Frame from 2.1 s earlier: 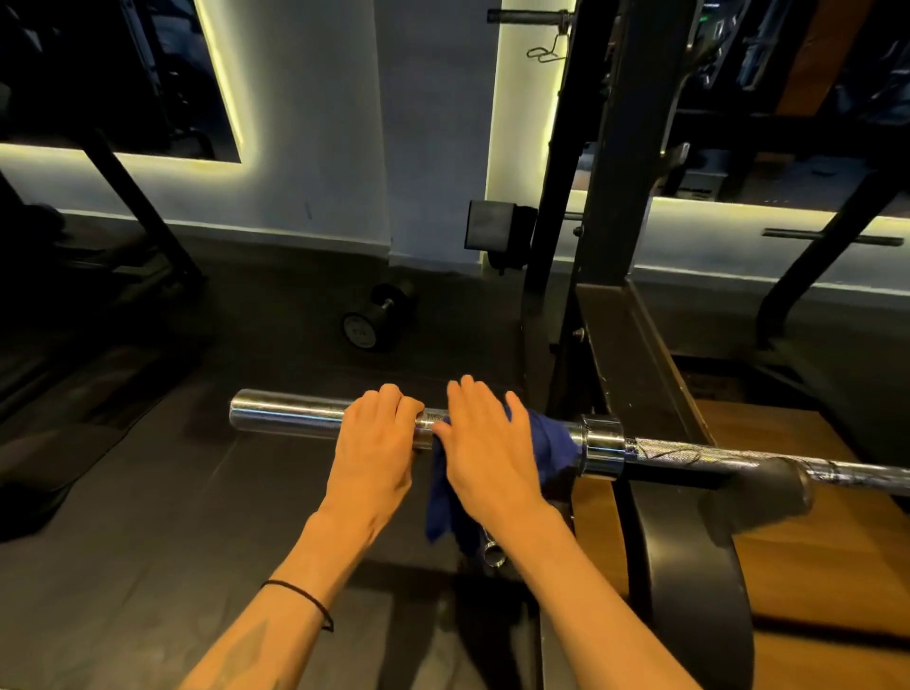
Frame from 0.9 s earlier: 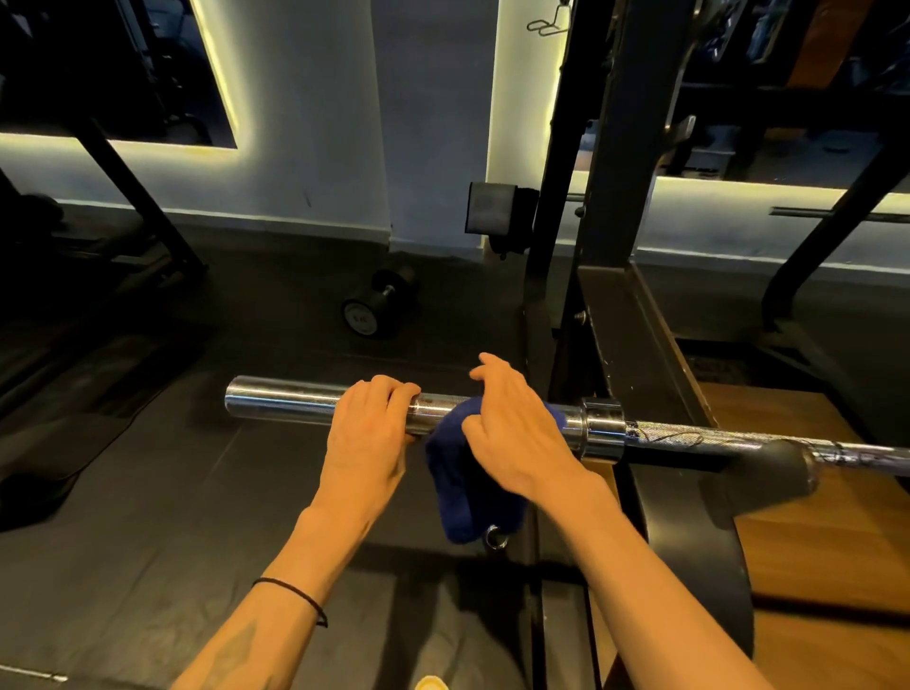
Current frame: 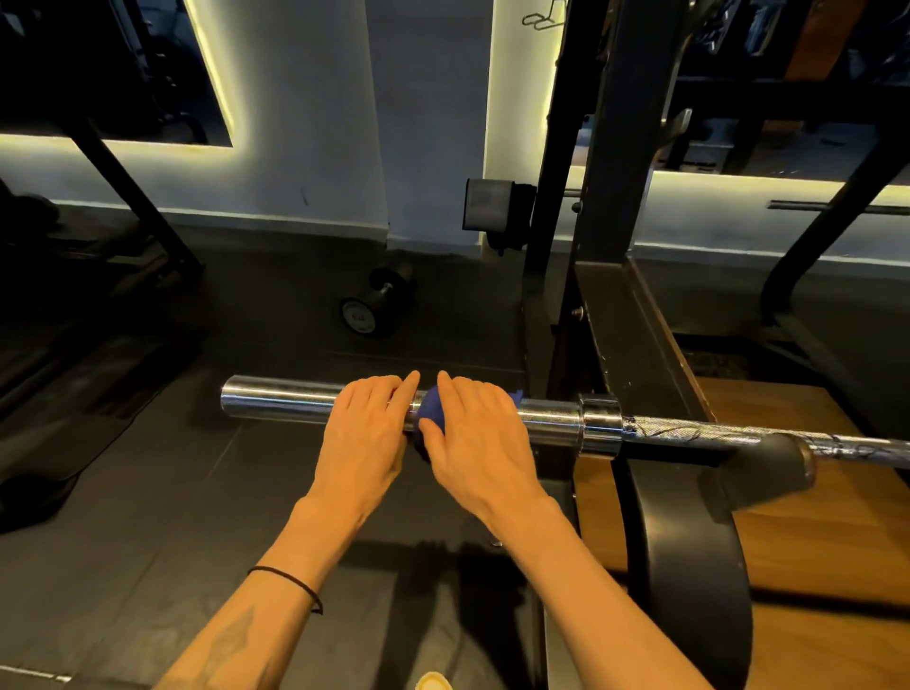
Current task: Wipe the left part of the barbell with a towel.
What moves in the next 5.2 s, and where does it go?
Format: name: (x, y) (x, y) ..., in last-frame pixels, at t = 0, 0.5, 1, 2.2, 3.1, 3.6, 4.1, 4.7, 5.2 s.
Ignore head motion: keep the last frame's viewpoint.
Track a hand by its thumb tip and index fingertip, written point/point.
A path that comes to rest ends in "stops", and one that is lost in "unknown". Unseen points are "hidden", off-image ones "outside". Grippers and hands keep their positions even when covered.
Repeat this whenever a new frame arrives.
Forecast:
blue towel: (455, 420) (511, 432) (471, 458) (505, 461) (462, 459) (494, 470) (447, 466) (484, 467) (477, 474)
left hand: (399, 452)/(405, 387) (401, 442)/(406, 401) (415, 443)/(407, 386) (428, 430)/(425, 410) (417, 439)/(422, 398) (432, 428)/(432, 380) (410, 443)/(415, 389) (415, 448)/(422, 399) (451, 432)/(426, 388)
right hand: (423, 417)/(444, 382) (458, 421)/(479, 403) (487, 433)/(517, 385) (428, 468)/(431, 382) (430, 447)/(439, 408) (510, 418)/(524, 425) (441, 422)/(457, 411) (438, 421)/(456, 418) (499, 426)/(535, 400)

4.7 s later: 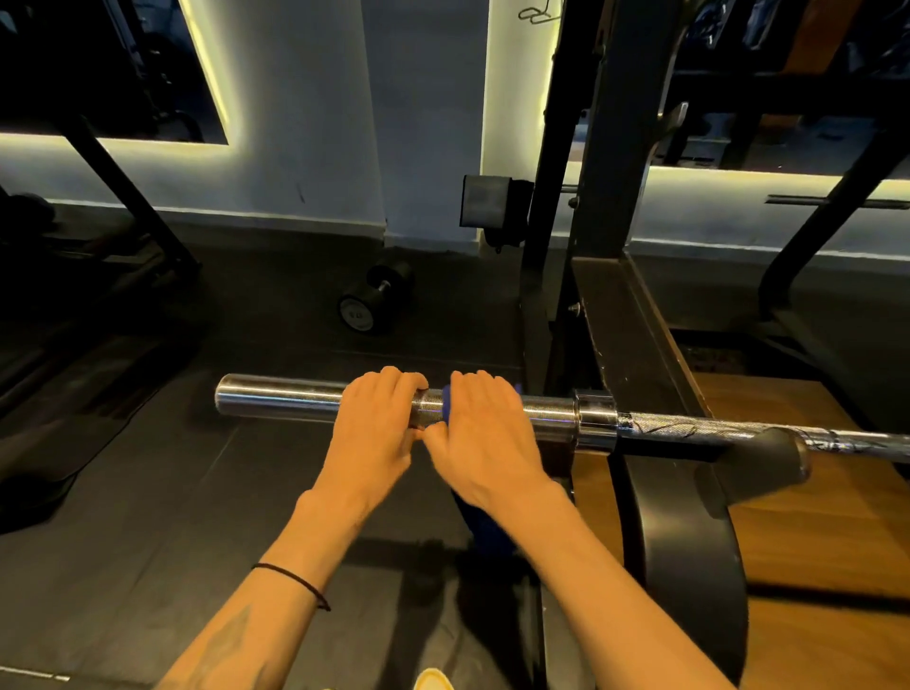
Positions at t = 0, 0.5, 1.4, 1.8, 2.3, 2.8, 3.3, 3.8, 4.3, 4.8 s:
blue towel: (481, 462) (474, 470) (490, 478) (451, 404) (515, 509) (474, 477) (696, 447) (606, 442) (619, 480) (615, 478)
chrome barbell: (560, 420) (562, 419) (571, 419) (563, 419) (579, 420) (570, 421) (607, 420) stops
left hand: (412, 444)/(419, 395) (447, 428)/(423, 384) (449, 422)/(431, 385) (429, 425)/(423, 399) (475, 430)/(445, 393) (452, 428)/(453, 395) (608, 446)/(557, 396) (613, 436)/(592, 383) (627, 443)/(595, 378) (624, 448)/(591, 381)
right hand: (435, 417)/(453, 414) (496, 422)/(532, 396) (507, 405)/(549, 413) (434, 415)/(461, 369) (539, 411)/(549, 381) (461, 409)/(469, 366) (764, 324)/(727, 356) (604, 405)/(605, 387) (667, 398)/(675, 401) (623, 444)/(615, 402)

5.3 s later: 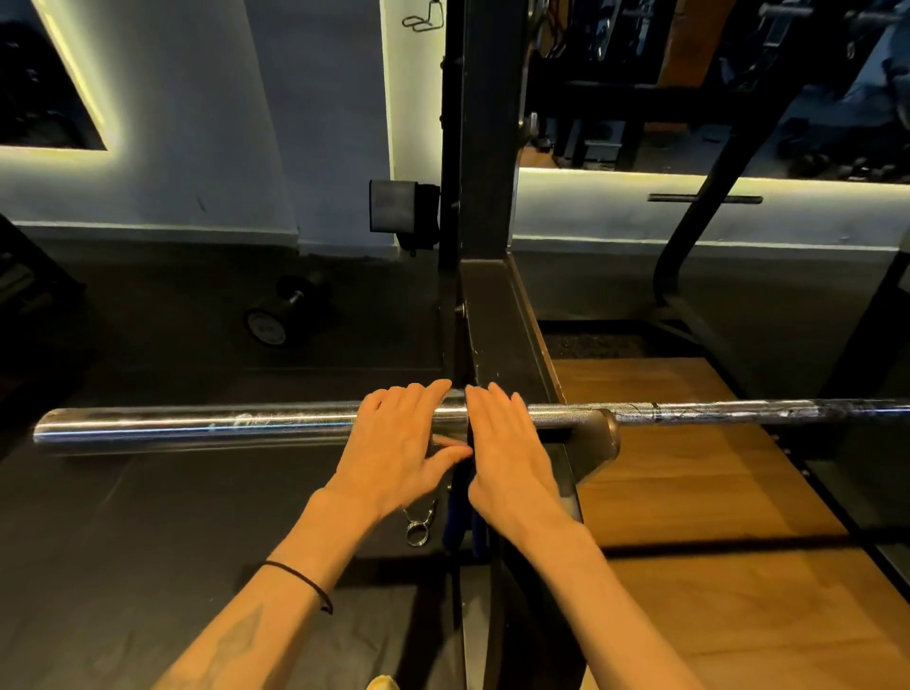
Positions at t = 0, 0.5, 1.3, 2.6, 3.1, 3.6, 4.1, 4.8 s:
blue towel: (464, 498) (467, 485) (475, 468) (481, 463) (480, 455) (462, 480) (463, 485) (472, 455)
left hand: (472, 441)/(446, 379) (457, 456)/(443, 400) (475, 427)/(459, 390) (472, 463)/(473, 409) (454, 469)/(463, 414) (462, 446)/(469, 374) (458, 447)/(466, 375) (456, 461)/(464, 390)
right hand: (477, 466)/(469, 383) (483, 478)/(481, 395) (499, 464)/(494, 393) (475, 453)/(504, 401) (483, 444)/(489, 394) (469, 450)/(475, 382) (468, 460)/(478, 387) (479, 459)/(485, 416)

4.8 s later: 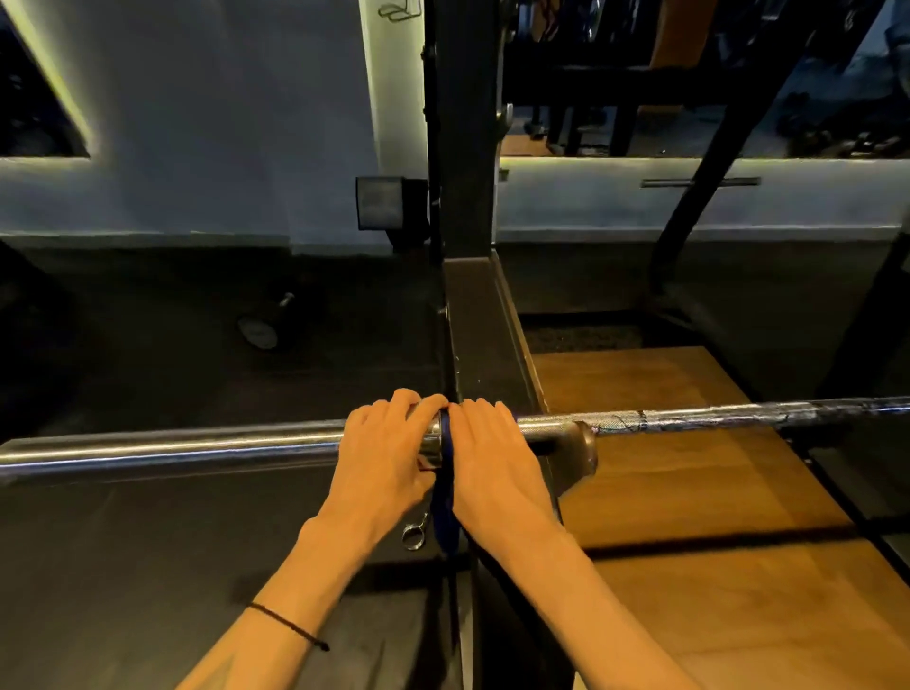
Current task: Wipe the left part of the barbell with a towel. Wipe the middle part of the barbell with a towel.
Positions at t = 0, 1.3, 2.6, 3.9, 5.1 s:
blue towel: (448, 469) (468, 451) (609, 423) (657, 419) (679, 426)
chrome barbell: (441, 435) (462, 432) (539, 428) (535, 428) (548, 427)
left hand: (432, 475)/(438, 401) (445, 474)/(436, 391) (522, 449)/(518, 397) (532, 430)/(516, 423) (538, 422)/(523, 420)
right hand: (456, 473)/(461, 428) (471, 431)/(466, 402) (629, 416)/(609, 400) (586, 450)/(565, 382) (602, 480)/(585, 397)

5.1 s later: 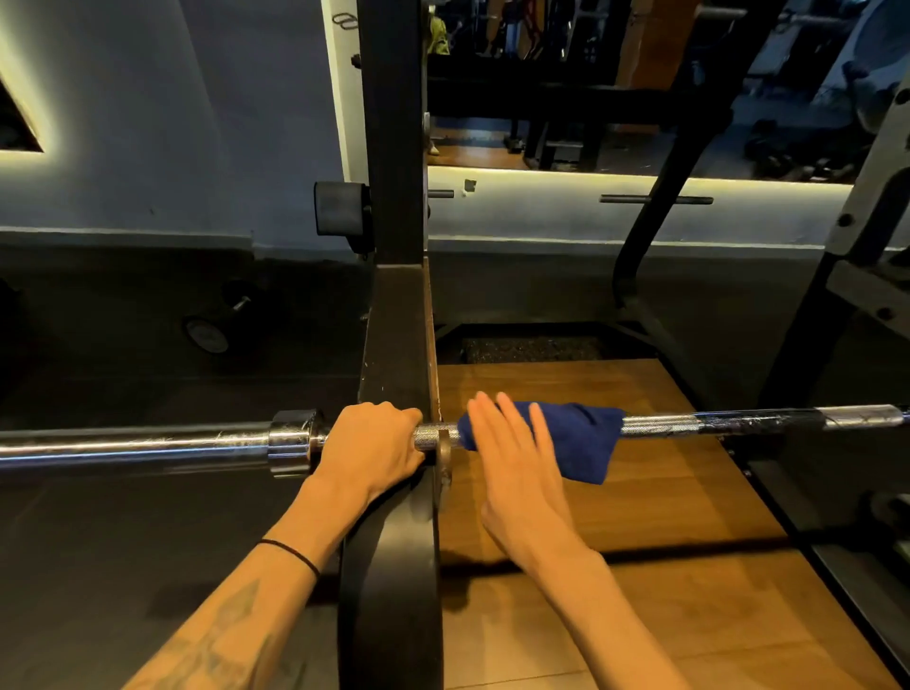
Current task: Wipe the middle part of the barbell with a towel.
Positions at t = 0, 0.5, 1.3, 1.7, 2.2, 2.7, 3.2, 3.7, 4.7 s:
blue towel: (566, 438) (614, 437) (575, 441) (632, 434) (617, 435) (575, 446) (544, 458) (546, 496) (628, 467)
left hand: (430, 431)/(412, 430) (407, 454)/(407, 443) (420, 453)/(416, 436) (421, 451)/(419, 438) (428, 441)/(411, 433) (424, 446)/(420, 438) (421, 445)/(418, 420) (409, 449)/(410, 432) (426, 436)/(431, 414)
right hand: (491, 492)/(477, 406) (521, 461)/(520, 386) (475, 487)/(452, 405) (545, 469)/(532, 430) (512, 477)/(504, 410) (538, 512)/(542, 420) (503, 491)/(519, 420) (523, 477)/(510, 406) (522, 456)/(525, 380)

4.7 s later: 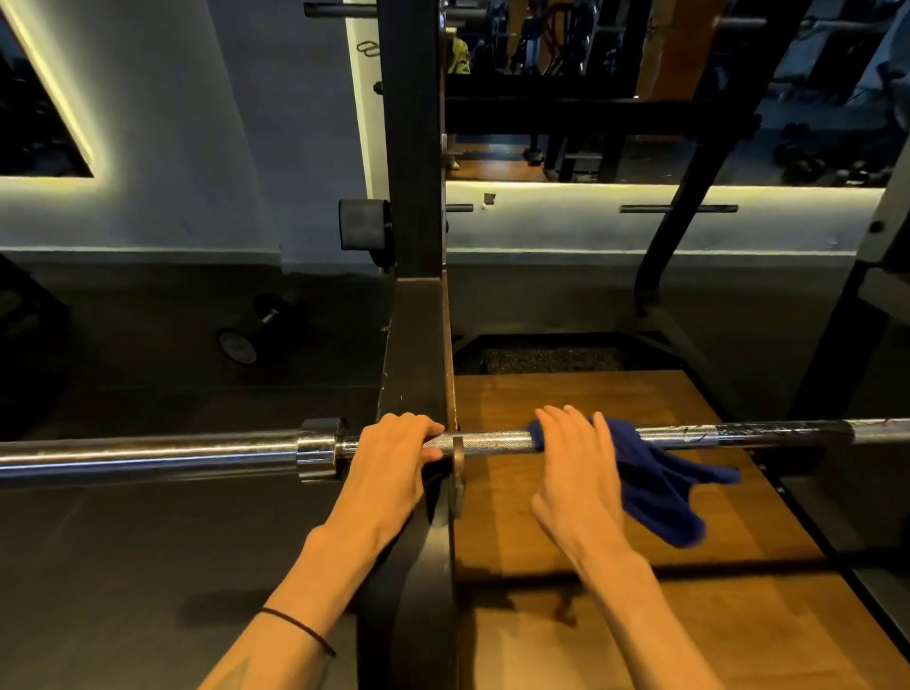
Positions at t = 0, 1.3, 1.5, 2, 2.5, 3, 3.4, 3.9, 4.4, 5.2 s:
blue towel: (640, 477) (630, 477) (496, 557) (625, 489) (577, 453) (513, 473) (656, 502) (590, 440) (507, 477) (512, 492)
chrome barbell: (458, 444) (469, 445) (468, 445) (472, 441) (478, 442) (481, 444) (488, 442) stops
left hand: (440, 443)/(445, 422) (434, 468)/(443, 438) (435, 464)/(435, 444) (425, 459)/(446, 423) (434, 455)/(453, 422) (431, 460)/(449, 427) (430, 460)/(444, 430) (442, 451)/(455, 418) (442, 460)/(448, 441) (443, 455)/(449, 432)
right hand: (534, 464)/(536, 389) (515, 469)/(511, 392) (479, 474)/(465, 401) (501, 474)/(499, 400) (565, 469)/(556, 442) (525, 487)/(511, 418) (537, 455)/(537, 429) (577, 473)/(569, 438) (473, 490)/(466, 436) (510, 473)/(506, 417)

